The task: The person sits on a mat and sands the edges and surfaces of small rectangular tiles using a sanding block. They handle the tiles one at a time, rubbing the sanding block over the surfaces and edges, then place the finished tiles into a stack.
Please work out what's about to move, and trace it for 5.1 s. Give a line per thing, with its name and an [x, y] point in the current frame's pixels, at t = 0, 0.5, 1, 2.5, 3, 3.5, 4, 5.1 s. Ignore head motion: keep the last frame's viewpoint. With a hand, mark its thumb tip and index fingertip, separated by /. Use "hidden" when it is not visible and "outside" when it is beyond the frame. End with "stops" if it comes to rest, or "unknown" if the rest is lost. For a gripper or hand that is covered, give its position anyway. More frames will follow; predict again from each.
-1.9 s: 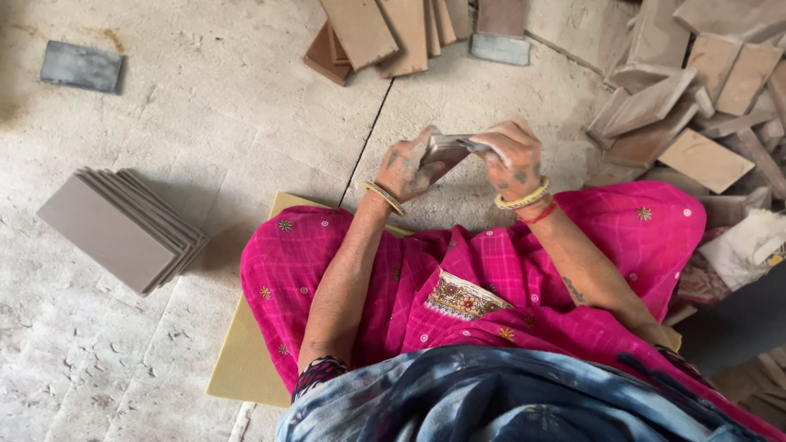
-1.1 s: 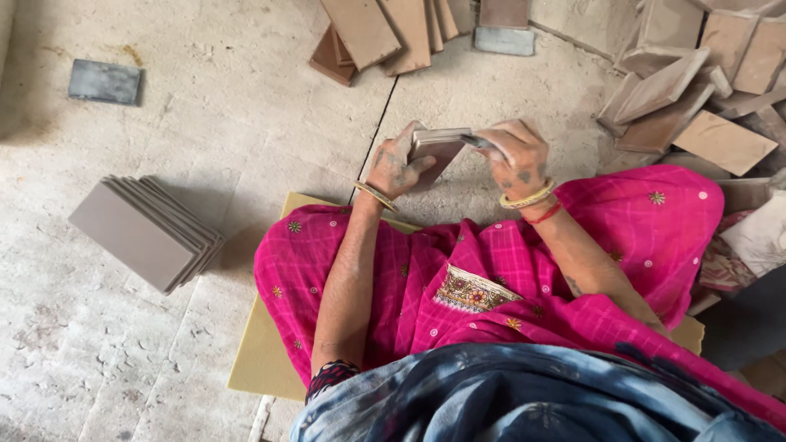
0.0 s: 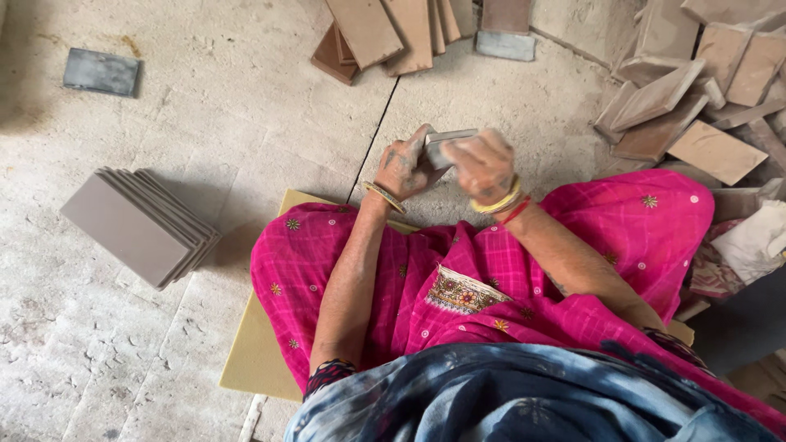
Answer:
small bunch of grey-brown tiles: [442, 150] [437, 158] [451, 150] [448, 142] [436, 155] [439, 156] [425, 145] [426, 145]
grey sanding block: [448, 151] [478, 139] [441, 149] [485, 133] [419, 160] [422, 160] [411, 144] [475, 142]
left hand: [435, 168]/[433, 124] [434, 165]/[427, 140] [450, 166]/[443, 142] [446, 159]/[436, 139] [424, 171]/[419, 160] [424, 177]/[419, 168] [417, 168]/[411, 156] [413, 162]/[414, 137]
right hand: [451, 145]/[450, 148] [475, 139]/[478, 131] [449, 147]/[438, 135] [477, 137]/[480, 141] [427, 155]/[419, 146] [431, 163]/[422, 147] [420, 156]/[411, 140] [480, 134]/[473, 134]

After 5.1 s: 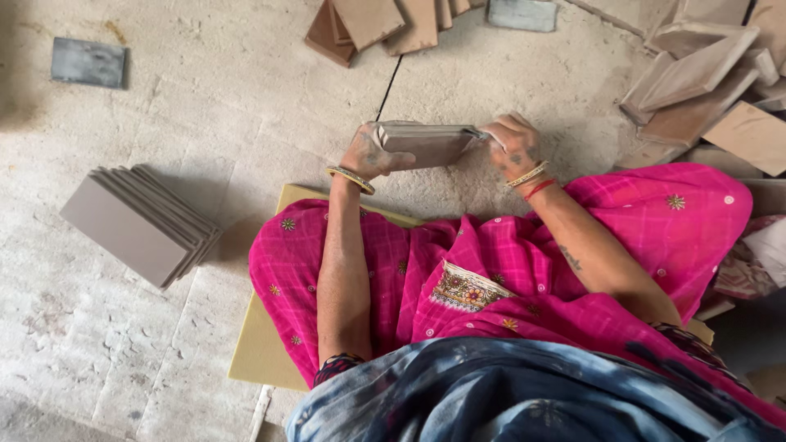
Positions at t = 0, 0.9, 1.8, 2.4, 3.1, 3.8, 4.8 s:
small bunch of grey-brown tiles: [425, 144] [415, 144] [422, 148] [428, 153] [423, 150] [432, 144] [462, 146]
grey sanding block: [481, 136] [454, 141] [386, 144] [485, 143] [472, 142] [488, 139] [446, 157]
left hand: [411, 163]/[412, 135] [408, 163]/[411, 136] [407, 161]/[403, 147] [409, 172]/[414, 142] [408, 164]/[397, 134] [441, 153]/[438, 140] [443, 162]/[440, 146]
right hand: [487, 128]/[478, 128] [448, 136]/[448, 132] [395, 145]/[387, 140] [483, 141]/[481, 131] [492, 147]/[473, 123] [487, 146]/[479, 135] [456, 147]/[436, 127]

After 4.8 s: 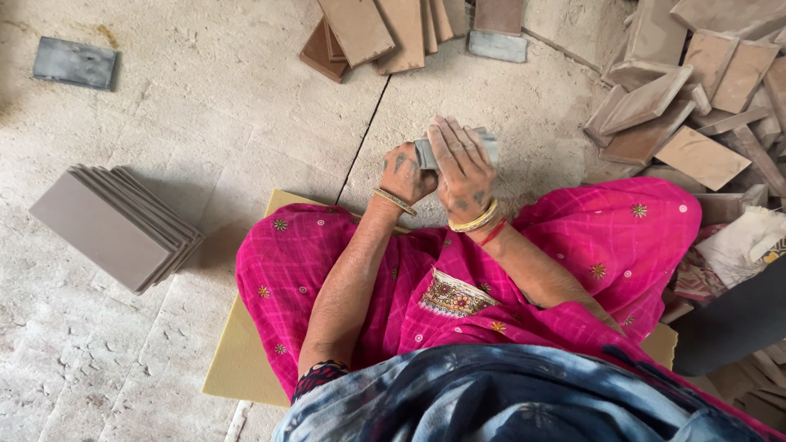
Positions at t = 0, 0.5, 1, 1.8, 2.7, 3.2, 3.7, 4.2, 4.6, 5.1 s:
small bunch of grey-brown tiles: [452, 150] [425, 145] [414, 157] [428, 158] [426, 159] [432, 130] [416, 145] [408, 146] [409, 145] [410, 137]
grey sanding block: [442, 152] [502, 151] [408, 155] [401, 144] [385, 151] [411, 147] [420, 146] [421, 122] [429, 91] [431, 92]
left hand: [434, 165]/[432, 150] [427, 138]/[413, 123] [358, 120]/[403, 115] [355, 129]/[400, 119] [350, 130]/[401, 116] [379, 151]/[397, 131] [358, 158]/[388, 140] [361, 159]/[388, 148] [360, 156]/[384, 151] [351, 143]/[388, 126]
right hand: [451, 144]/[435, 123] [494, 150]/[495, 137] [407, 187]/[419, 138] [396, 165]/[401, 114] [389, 179]/[392, 136] [412, 178]/[418, 139] [414, 159]/[430, 124] [414, 130]/[430, 97] [425, 100]/[429, 78] [441, 109]/[429, 86]

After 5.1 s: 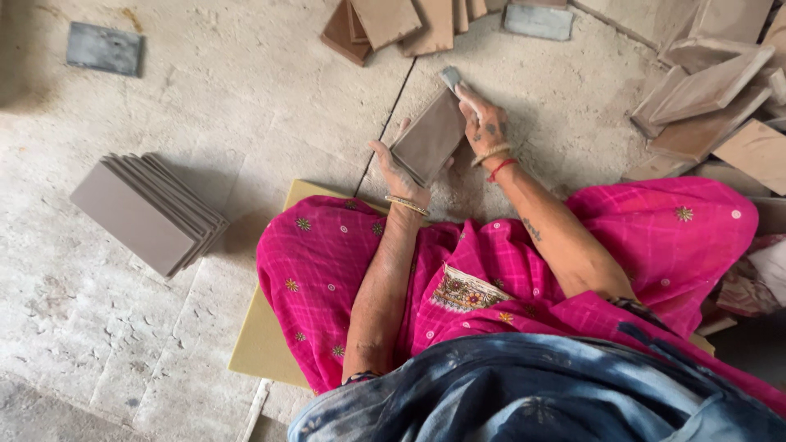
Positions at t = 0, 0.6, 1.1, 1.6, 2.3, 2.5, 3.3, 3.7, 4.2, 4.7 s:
grey sanding block: [456, 85] [466, 99] [476, 109] [474, 115] [474, 118] [443, 144] [413, 150] [442, 122] [460, 101] [447, 122]
left hand: [368, 142]/[409, 121] [363, 130]/[408, 118] [370, 121]/[409, 113] [373, 116]/[411, 107] [375, 121]/[412, 110] [374, 124]/[413, 111] [359, 131]/[410, 106] [359, 133]/[409, 108] [365, 128]/[416, 112] [367, 134]/[414, 116]
right hand: [466, 103]/[454, 78] [477, 118]/[468, 97] [492, 143]/[476, 112] [496, 142]/[474, 114] [484, 154]/[466, 119] [471, 175]/[444, 147] [443, 180]/[416, 156] [459, 149]/[433, 124] [467, 127]/[443, 96] [465, 156]/[440, 130]

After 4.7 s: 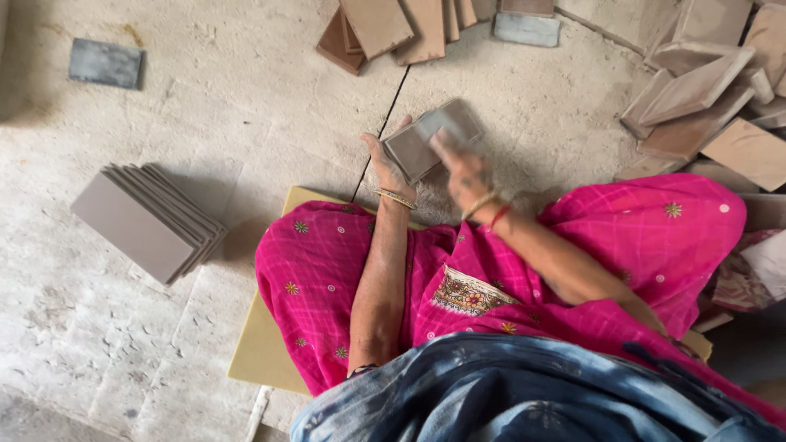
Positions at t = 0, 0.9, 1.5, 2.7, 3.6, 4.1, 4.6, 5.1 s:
small bunch of grey-brown tiles: [431, 139] [436, 137] [434, 140] [144, 216] [133, 236] [118, 239] [126, 238] [126, 238]
grey sanding block: [440, 125] [416, 165] [435, 128] [436, 174] [434, 171] [436, 169] [466, 146] [476, 144]
left hand: [361, 138]/[408, 120] [358, 143]/[410, 115] [365, 139]/[410, 117] [114, 302]/[161, 271] [160, 260]/[99, 314] [159, 268]/[90, 326] [190, 217]/[137, 237] [375, 85]/[354, 74]
right hand: [458, 158]/[434, 133] [447, 184]/[423, 167] [445, 140]/[421, 126] [460, 195]/[442, 168] [449, 184]/[442, 163] [451, 184]/[443, 162] [471, 159]/[473, 139] [495, 159]/[484, 134]

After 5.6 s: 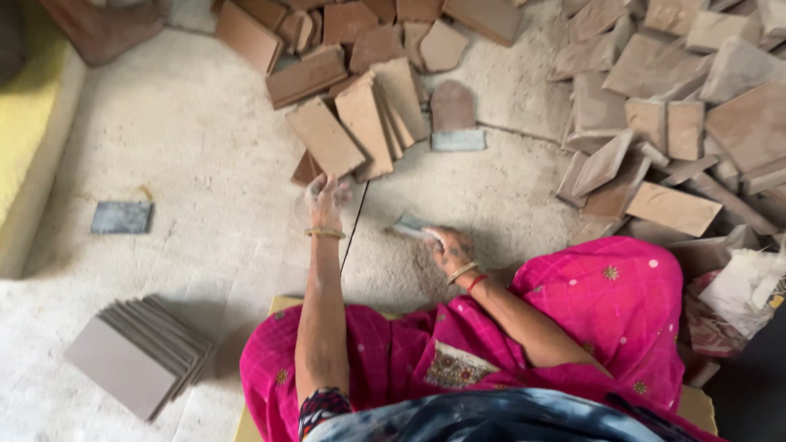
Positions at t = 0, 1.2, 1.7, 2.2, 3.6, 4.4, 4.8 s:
grey sanding block: [415, 228] [462, 230] [463, 239] [436, 261] [418, 268] [422, 264] [437, 268]
brown tile with tan underside: [325, 138] [396, 232] [418, 232] [424, 231] [410, 240] stops
left hand: [333, 167]/[334, 167] [397, 278]/[394, 271] [416, 287]/[410, 267] [425, 267]/[421, 253] [417, 269]/[410, 258] [421, 295]/[394, 247] [434, 272]/[423, 258]
right hand: [435, 241]/[419, 223] [466, 231]/[465, 222] [469, 238]/[467, 232] [442, 259]/[437, 248] [428, 288]/[424, 264] [437, 278]/[427, 262] [443, 277]/[440, 259]

